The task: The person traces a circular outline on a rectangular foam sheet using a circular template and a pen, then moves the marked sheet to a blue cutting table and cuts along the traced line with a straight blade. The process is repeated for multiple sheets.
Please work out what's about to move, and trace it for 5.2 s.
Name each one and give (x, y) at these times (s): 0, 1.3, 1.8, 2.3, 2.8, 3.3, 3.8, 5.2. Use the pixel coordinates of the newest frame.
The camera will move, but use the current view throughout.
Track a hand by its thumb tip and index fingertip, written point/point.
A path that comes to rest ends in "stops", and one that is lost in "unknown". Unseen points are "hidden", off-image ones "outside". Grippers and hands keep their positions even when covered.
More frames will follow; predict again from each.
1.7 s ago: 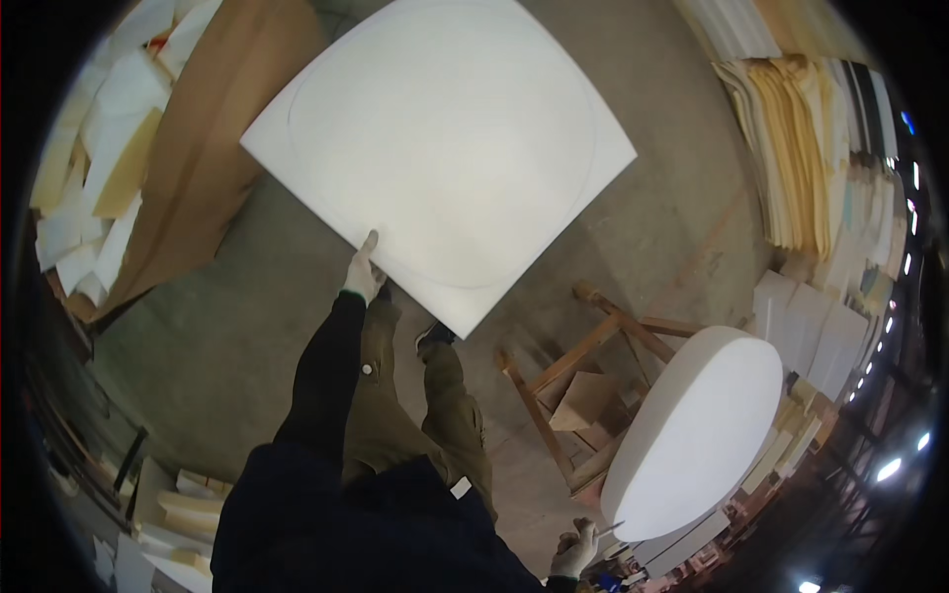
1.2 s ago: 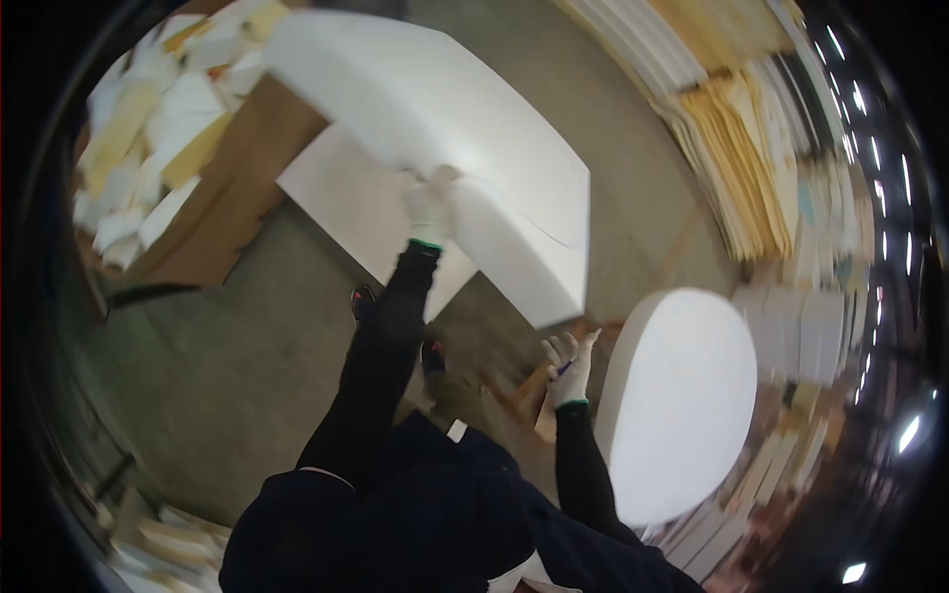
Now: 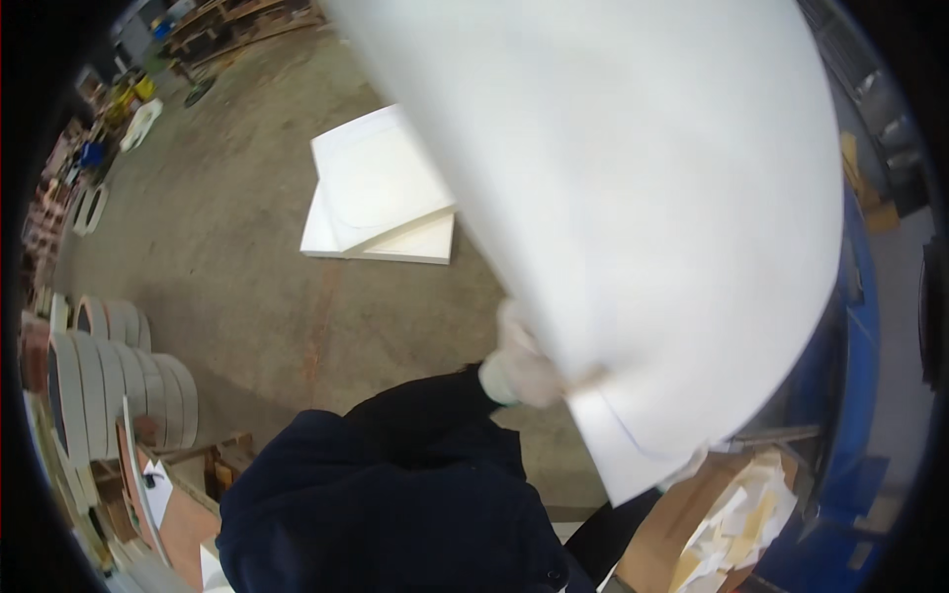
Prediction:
round white foam template: (211, 569) (211, 569) outside outside outside (556, 578) (535, 561) outside
blue and silver pen: hidden (271, 536) (241, 524) outside outside (457, 586) (457, 576) (475, 574)
square white foam sheet: (630, 200) hidden (426, 158) stops
left hand: (599, 366)/(604, 314) (619, 439)/(622, 426) outside outside (586, 565)/(581, 564) (577, 550)/(579, 539) (600, 530)/(594, 520) (594, 539)/(591, 528)
right hand: (677, 438)/(664, 418) (289, 549)/(290, 535) (231, 552)/(235, 540) outside outside (467, 580)/(464, 577) (465, 576)/(464, 567) (483, 572)/(478, 567)

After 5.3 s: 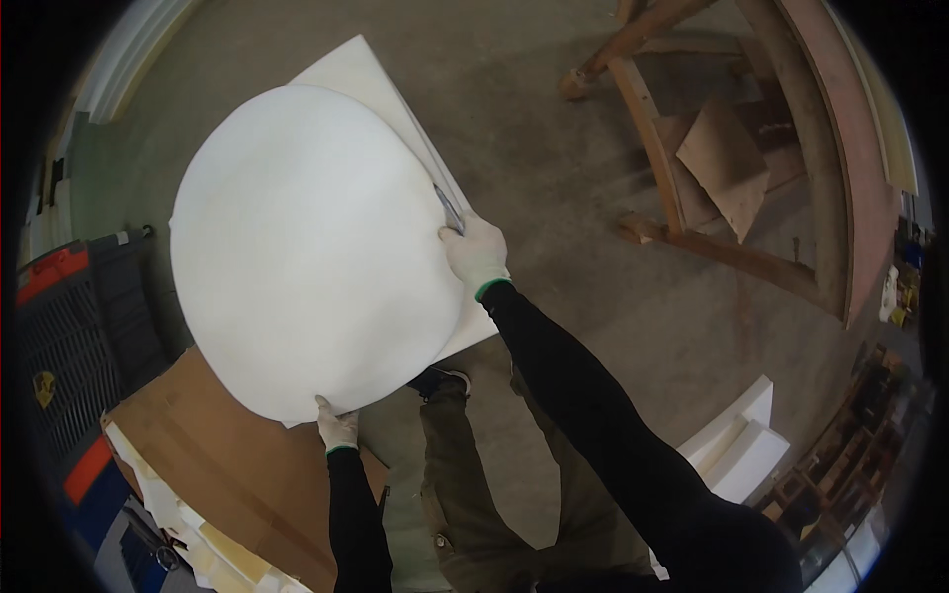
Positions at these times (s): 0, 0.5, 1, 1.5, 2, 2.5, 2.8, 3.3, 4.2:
round white foam template: (316, 252) (322, 263) (333, 262) (320, 249) stops
blue and silver pen: (448, 209) (513, 200) (417, 280) (247, 366) (219, 396) (220, 379) (221, 369) (222, 354) (190, 260)
left hand: (315, 396)/(328, 390) (321, 409)/(340, 411) (343, 400)/(356, 394) (310, 389)/(282, 393) (299, 391)/(272, 399) (312, 372)/(284, 366) (312, 373)/(285, 365) (313, 378)/(286, 368) (296, 338)/(267, 323)
right hand: (446, 233)/(458, 229) (493, 215)/(500, 225) (438, 314)/(436, 305) (242, 365)/(237, 350) (210, 389)/(209, 385) (258, 398)/(256, 391) (260, 396)/(259, 388) (220, 357)/(226, 353) (178, 255)/(182, 249)

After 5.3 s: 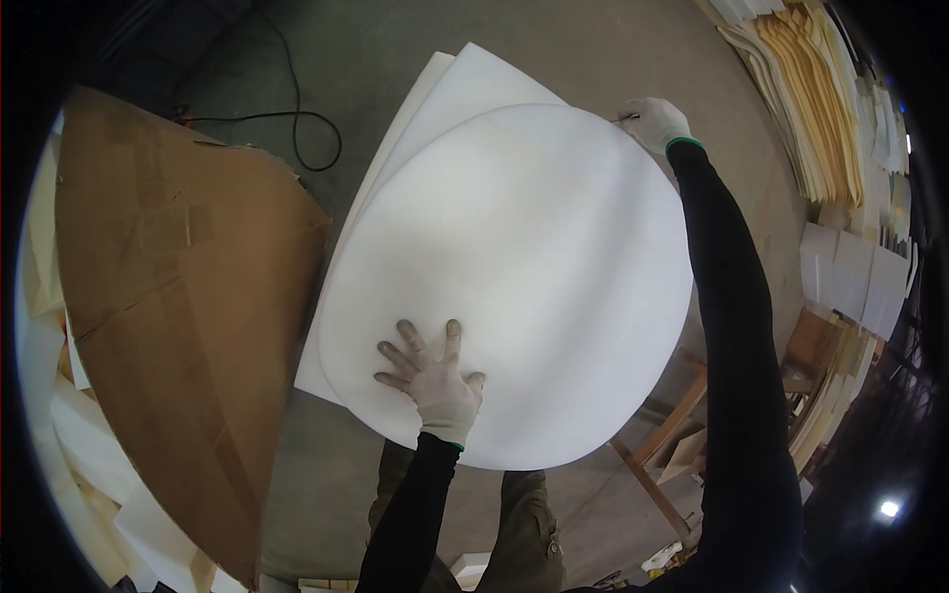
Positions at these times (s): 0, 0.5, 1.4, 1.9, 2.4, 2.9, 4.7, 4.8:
blue and silver pen: (626, 119) (672, 172) (678, 283) (661, 335) (636, 373) (603, 412) (345, 378) (344, 376)
left hand: (480, 379)/(453, 326) (471, 378)/(441, 323) (446, 369)/(414, 309) (431, 353)/(397, 292) (423, 340)/(388, 278) (438, 353)/(395, 309) (369, 553)/(346, 544) (370, 553)/(347, 544)
right hand: (620, 124)/(625, 118) (667, 176)/(669, 172) (686, 288)/(679, 282) (669, 343)/(663, 338) (637, 386)/(630, 384) (603, 423)/(598, 420) (347, 396)/(356, 387) (345, 393)/(355, 384)

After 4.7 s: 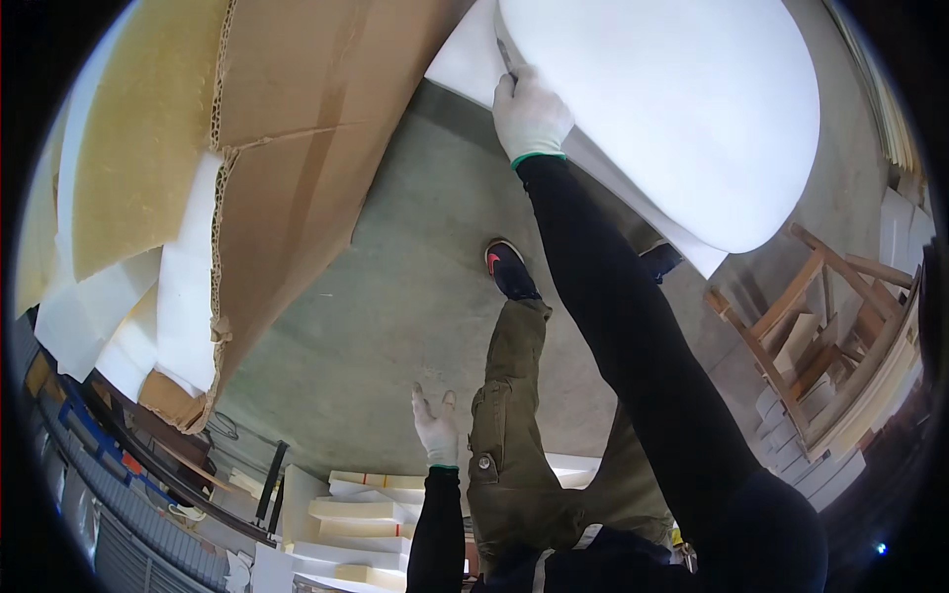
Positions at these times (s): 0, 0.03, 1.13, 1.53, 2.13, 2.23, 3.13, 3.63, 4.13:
round white foam template: (675, 96) (675, 96) (675, 96) (675, 96) (675, 96) (675, 96) (688, 75) hidden (913, 362)
blue and silver pen: (507, 61) (506, 60) (592, 166) (649, 219) (713, 245) (721, 244) (780, 383) (807, 453) (825, 564)
left hand: (449, 394)/(415, 384) (450, 394)/(416, 384) (447, 399)/(411, 383) (456, 401)/(417, 381) (512, 388)/(469, 361) (525, 385)/(481, 357) (634, 140)/(614, 154) unknown
right hand: (505, 81)/(514, 83) (504, 78)/(513, 80) (600, 182)/(605, 183) (657, 230)/(657, 230) (722, 254)/(716, 251) (730, 251)/(724, 247) (779, 402)/(772, 386) (804, 465)/(804, 447) (826, 559)/(830, 545)

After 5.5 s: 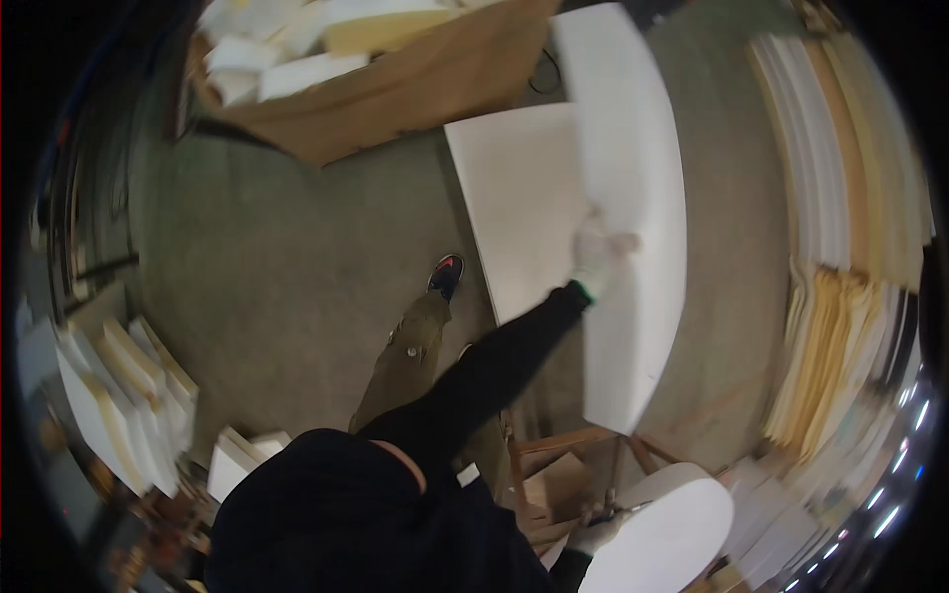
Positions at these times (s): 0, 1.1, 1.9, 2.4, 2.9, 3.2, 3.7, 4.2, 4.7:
round white foam template: (664, 537) (664, 537) (664, 537) (664, 537) (633, 549) (646, 512) (620, 303) (611, 236) (601, 232)
blue and silver pen: (630, 510) (359, 405) (508, 589) outside outside outside (650, 471) (627, 350) (599, 330)
square white foam sheet: (630, 222) (159, 492) hidden hidden hidden hidden hidden hidden hidden
left hand: (622, 239)/(611, 222) outside (241, 388)/(248, 376) (567, 464)/(571, 438) (639, 491)/(638, 478) (588, 438)/(585, 435) (503, 277)/(509, 270) (506, 192)/(502, 193) (486, 184)/(483, 182)
right hand: (633, 509)/(616, 504) (333, 389)/(338, 393) (505, 588)/(503, 578) outside outside outside (637, 458)/(644, 444) (616, 334)/(616, 333) (594, 320)/(590, 325)

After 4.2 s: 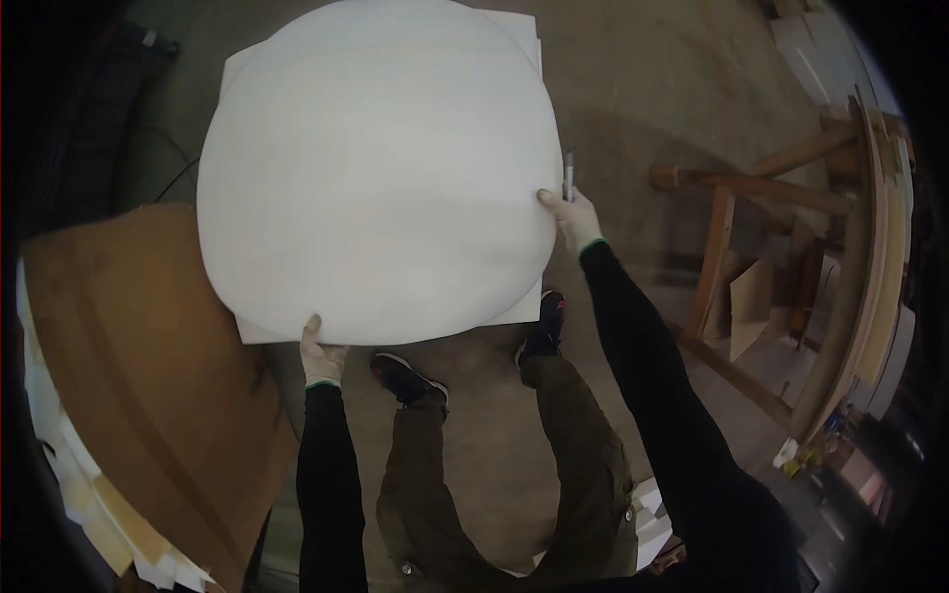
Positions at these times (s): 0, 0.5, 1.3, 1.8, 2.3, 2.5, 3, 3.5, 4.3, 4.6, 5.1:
round white foam template: (380, 170) (373, 185) (368, 209) (352, 207) (347, 205) (363, 191) (372, 193) (342, 203) (412, 152) (360, 159) (221, 259)
blue and silver pen: (568, 176) (527, 201) (552, 182) (560, 183) (570, 171) (579, 171) (593, 174) (560, 198) (496, 246) (533, 226) (194, 250)
left hand: (308, 324)/(314, 315) (301, 341)/(303, 332) (302, 344)/(312, 334) (319, 336)/(328, 336) (298, 321)/(298, 329) (312, 322)/(309, 332) (322, 330)/(322, 334) (324, 333)/(318, 337) (352, 293)/(317, 294) (353, 310)/(325, 305) (310, 329)/(295, 328)
right hand: (535, 192)/(537, 183) (507, 211)/(516, 208) (534, 184)/(545, 202) (541, 194)/(548, 202) (561, 183)/(566, 187) (567, 191)/(568, 199) (592, 216)/(588, 197) (564, 203)/(560, 208) (491, 254)/(502, 250) (524, 240)/(519, 247) (198, 237)/(196, 227)

